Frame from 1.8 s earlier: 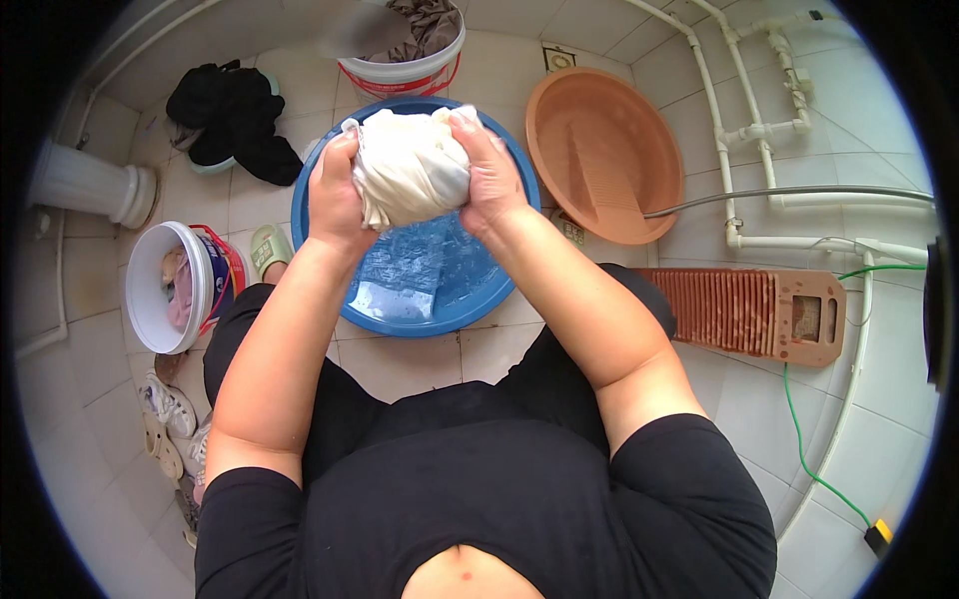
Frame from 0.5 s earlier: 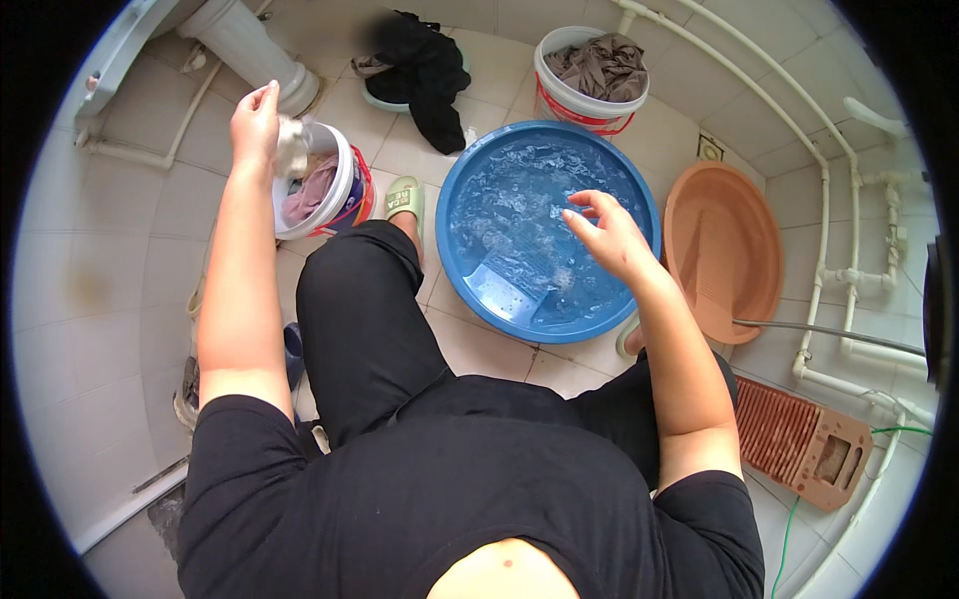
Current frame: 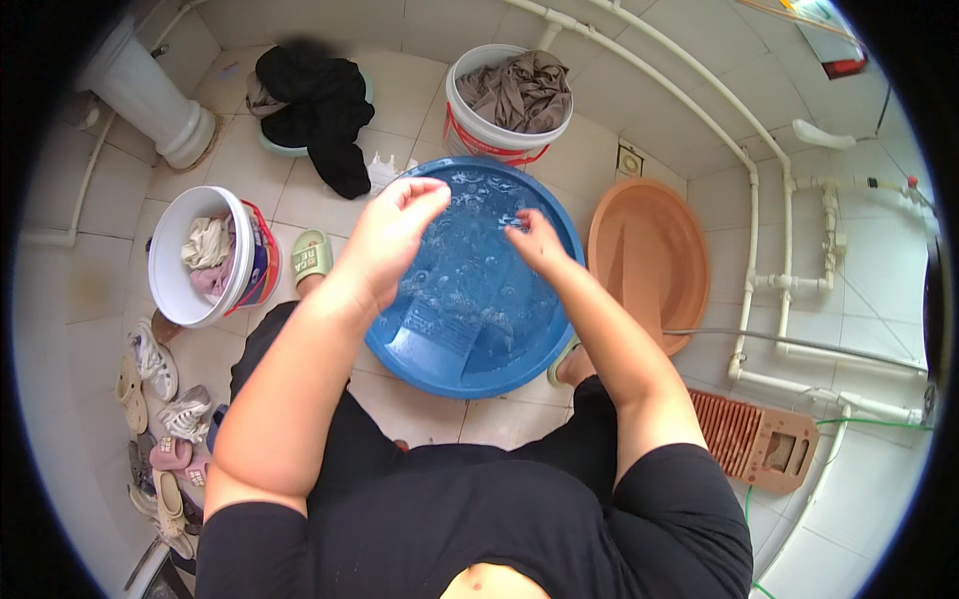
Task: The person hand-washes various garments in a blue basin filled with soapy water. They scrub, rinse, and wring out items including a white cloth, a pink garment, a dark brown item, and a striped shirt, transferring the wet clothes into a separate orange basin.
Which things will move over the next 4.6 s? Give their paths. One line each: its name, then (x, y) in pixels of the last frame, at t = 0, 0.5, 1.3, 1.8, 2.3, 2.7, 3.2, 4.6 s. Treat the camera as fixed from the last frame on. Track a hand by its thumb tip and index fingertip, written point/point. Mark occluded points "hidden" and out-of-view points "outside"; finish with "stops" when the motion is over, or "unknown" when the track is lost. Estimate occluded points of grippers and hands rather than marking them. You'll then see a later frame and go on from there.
taupe brown garment: (515, 91) (505, 97) (495, 221) (491, 250) (462, 249) (466, 248) (468, 252) (582, 184)
left hand: (446, 194)/(447, 188) (415, 207)/(411, 197) (478, 250)/(473, 211) (430, 279)/(464, 229) (438, 267)/(427, 231) (433, 297)/(427, 288) (439, 256)/(435, 229) (533, 198)/(522, 124)
right hand: (508, 227)/(521, 214) (517, 97)/(554, 78) (520, 285)/(527, 228) (502, 304)/(498, 259) (487, 280)/(491, 257) (483, 283)/(490, 241) (484, 279)/(496, 252) (613, 164)/(618, 134)

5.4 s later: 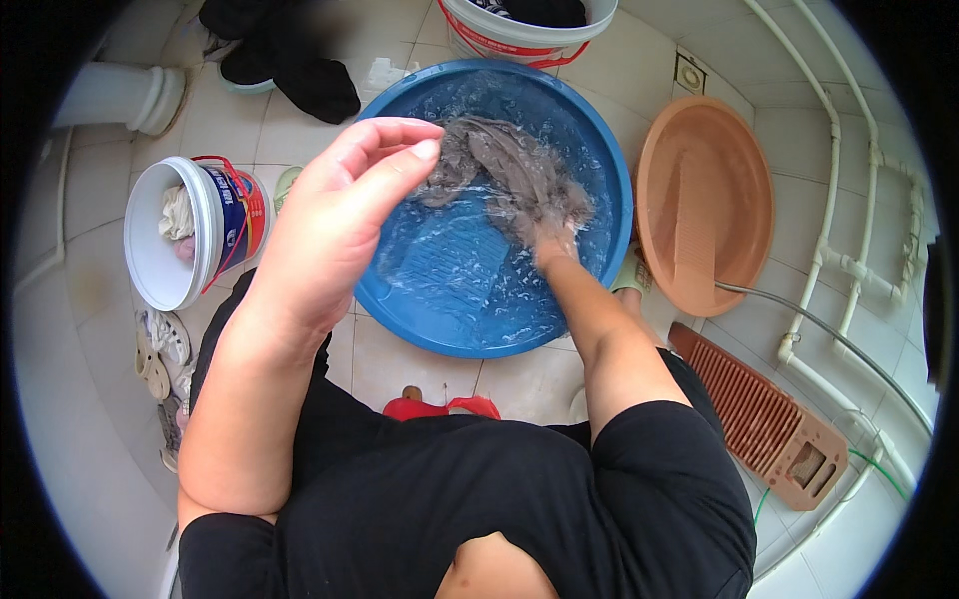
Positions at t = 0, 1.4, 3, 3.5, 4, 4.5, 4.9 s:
taupe brown garment: (506, 172) (537, 209) (654, 479) (630, 497) (561, 512) (493, 474) (560, 409)
left hand: (423, 142)/(442, 131) (432, 149)/(455, 131) (496, 196)/(529, 166) (529, 298)/(571, 221) (487, 169)/(532, 169) (552, 253)/(554, 244) (505, 201)/(519, 210)
right hand: (537, 232)/(534, 209) (587, 209)/(597, 181) (769, 266)/(739, 224) (710, 220)/(621, 173) (617, 344)/(569, 314) (491, 416)/(490, 398) (610, 255)/(573, 246)

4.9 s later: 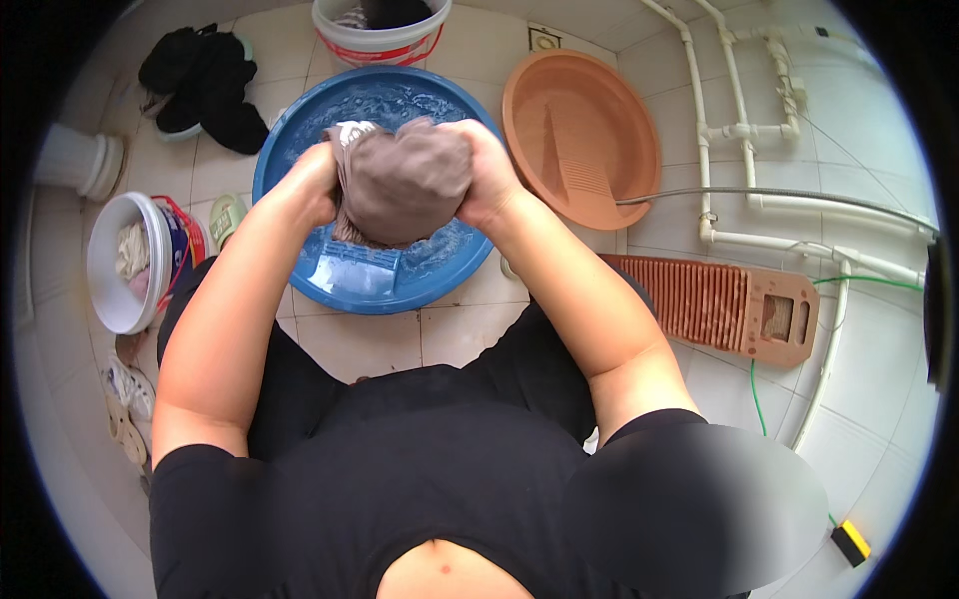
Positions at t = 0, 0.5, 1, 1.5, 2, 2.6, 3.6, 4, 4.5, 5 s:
taupe brown garment: (402, 180) (610, 104) (518, 99) stops
black garment: (396, 12) (396, 12) (396, 12) (387, 14) outside (435, 154) (442, 186) stops
white bucket with red label and handle: (381, 30) (381, 30) (381, 30) (381, 30) (381, 30) (381, 30) (376, 9) (389, 6) (386, 17) (365, 58)
black and white bold-striped garment: (346, 19) (346, 19) (346, 19) (346, 19) (346, 19) (346, 19) (346, 19) (372, 28) (415, 47) hidden
white thin-striped garment: hidden hidden hidden hidden (389, 16) (389, 16) (389, 16) (393, 6) (380, 19) (337, 87)
left hand: (370, 130)/(385, 140) (396, 120)/(390, 109) (375, 112)/(380, 106) (292, 83)/(302, 79) (303, 67)/(324, 70) (324, 78)/(346, 84) (326, 72)/(346, 74) (315, 69)/(336, 71) (344, 68)/(363, 70) (403, 150)/(401, 147)
right hand: (445, 129)/(416, 132) (657, 129)/(642, 106) (465, 51)/(464, 49) (387, 33)/(420, 6) (432, 14)/outside (423, 201)/(428, 163) (386, 33)/(378, 52) outside/(440, 2) (437, 43)/(454, 15) (399, 159)/(398, 137)

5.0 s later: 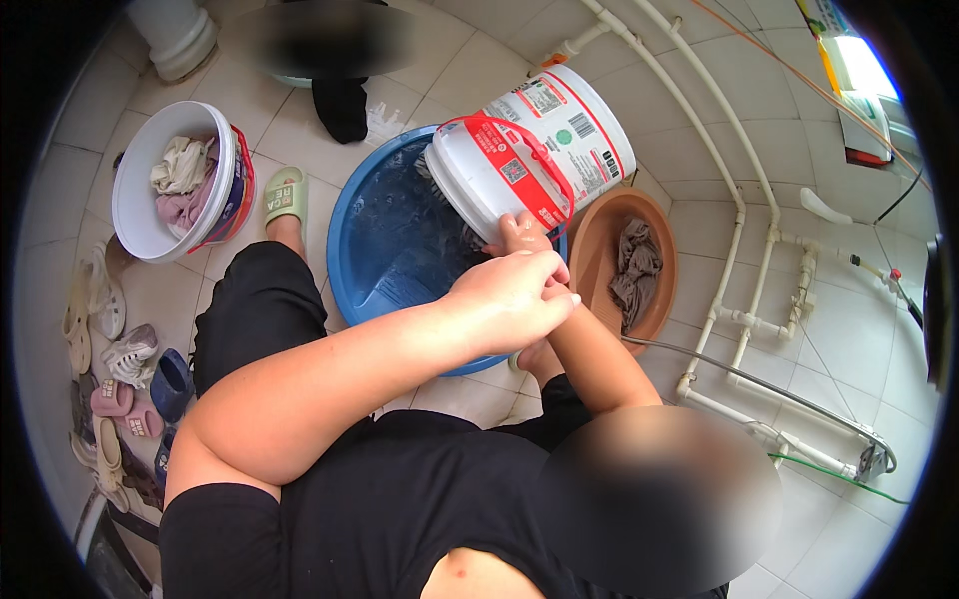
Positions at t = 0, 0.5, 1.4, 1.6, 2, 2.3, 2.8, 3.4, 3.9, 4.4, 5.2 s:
black garment: (515, 284) (515, 284) (515, 284) (515, 284) (515, 284) (499, 309) (512, 305) (550, 298) (517, 265) (548, 268) (504, 291)
white bucket with red label and handle: (532, 154) (526, 143) (574, 120) (573, 122) (566, 143) stops
white thin-striped garment: (476, 147) (412, 187) stops
left hand: (568, 303)/(555, 288) (553, 339)/(540, 307) (532, 365)/(524, 331) (527, 363)/(521, 327) (516, 284)/(515, 247) (524, 272)/(525, 235) (529, 315)/(530, 279) (493, 306)/(500, 266) (491, 323)/(505, 283) (488, 317)/(505, 279) (478, 319)/(495, 281)
right hand: (498, 249)/(506, 229) (514, 241)/(527, 218) (628, 155)/(628, 155) (613, 163)/(616, 164) (575, 174)/(566, 180) (488, 294)/(508, 264) (520, 275)/(515, 277) (576, 288)/(585, 277) (491, 308)/(487, 280) (568, 252)/(585, 238) (506, 308)/(498, 283)

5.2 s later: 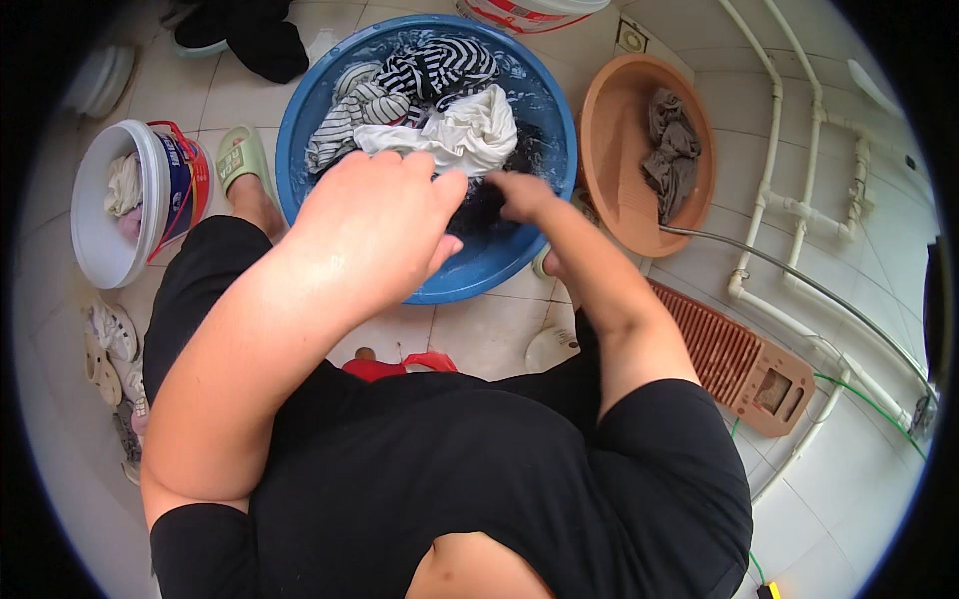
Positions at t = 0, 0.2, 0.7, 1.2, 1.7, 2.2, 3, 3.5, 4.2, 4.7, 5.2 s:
black garment: (498, 192) (557, 176) (577, 162) (513, 157) (517, 169) (715, 400) (538, 219) (524, 194) (531, 215) (477, 225) (617, 167)
left hand: (431, 240)/(443, 185) (418, 224)/(424, 169) (388, 217)/(392, 163) (415, 245)/(431, 180) (420, 223)/(425, 169) (439, 227)/(445, 123) (534, 261)/(595, 140) (404, 59)/(476, 93) (442, 92)/(485, 96) (479, 151)/(490, 167) (477, 106)/(450, 81)
right hand: (510, 210)/(496, 182) (606, 175)/(597, 145) (720, 191)/(738, 177) (477, 216)/(488, 171) (494, 187)/(506, 170) (861, 214)/(858, 191) (571, 164)/(477, 153) (620, 150)/(546, 110) (622, 156)/(547, 127) (453, 280)/(461, 220) (693, 168)/(659, 145)

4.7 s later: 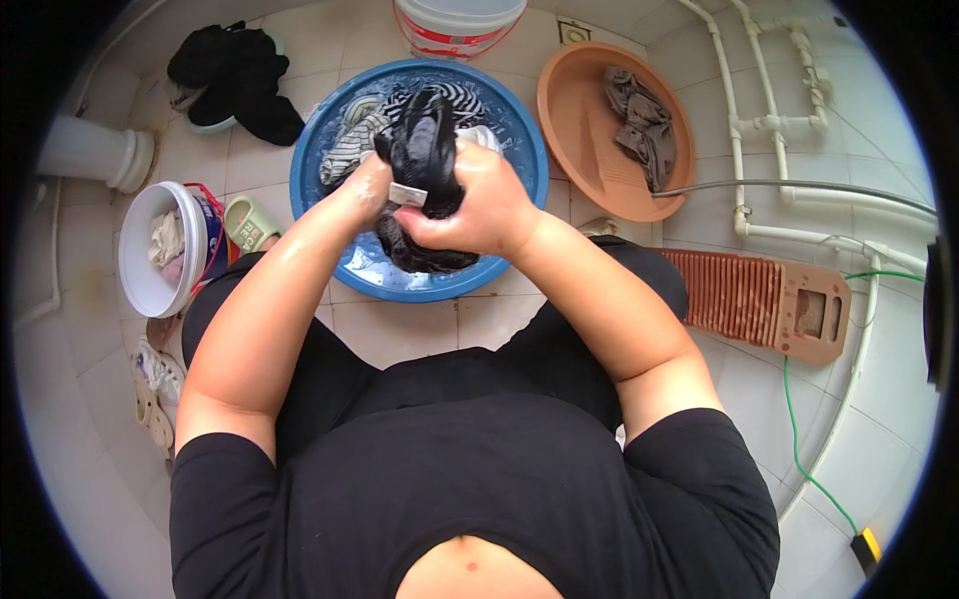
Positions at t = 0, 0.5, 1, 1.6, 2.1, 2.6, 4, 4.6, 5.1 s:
black garment: (424, 172) (549, 120) (524, 87) (524, 87) (524, 87) (524, 87) (524, 87) (524, 87) hidden
white garment: (479, 141) (479, 141) (479, 141) (425, 176) (500, 81) (477, 132) (467, 138) (503, 149) (429, 127)
left hand: (427, 134)/(445, 148) (406, 97)/(397, 94) (383, 74)/(401, 73) (371, 58)/(392, 62) (379, 81)/(397, 81) (396, 93)/(409, 90) (401, 104)/(412, 98) (420, 108)/(426, 107) (414, 186)/(410, 134)
right hand: (412, 212)/(405, 165) (625, 103)/(593, 98) (569, 133)/(565, 131) (477, 190)/(485, 181) (577, 60)/(576, 47) (480, 182)/(477, 154) (508, 133)/(516, 111) (494, 179)/(509, 181) (527, 99)/(504, 94)

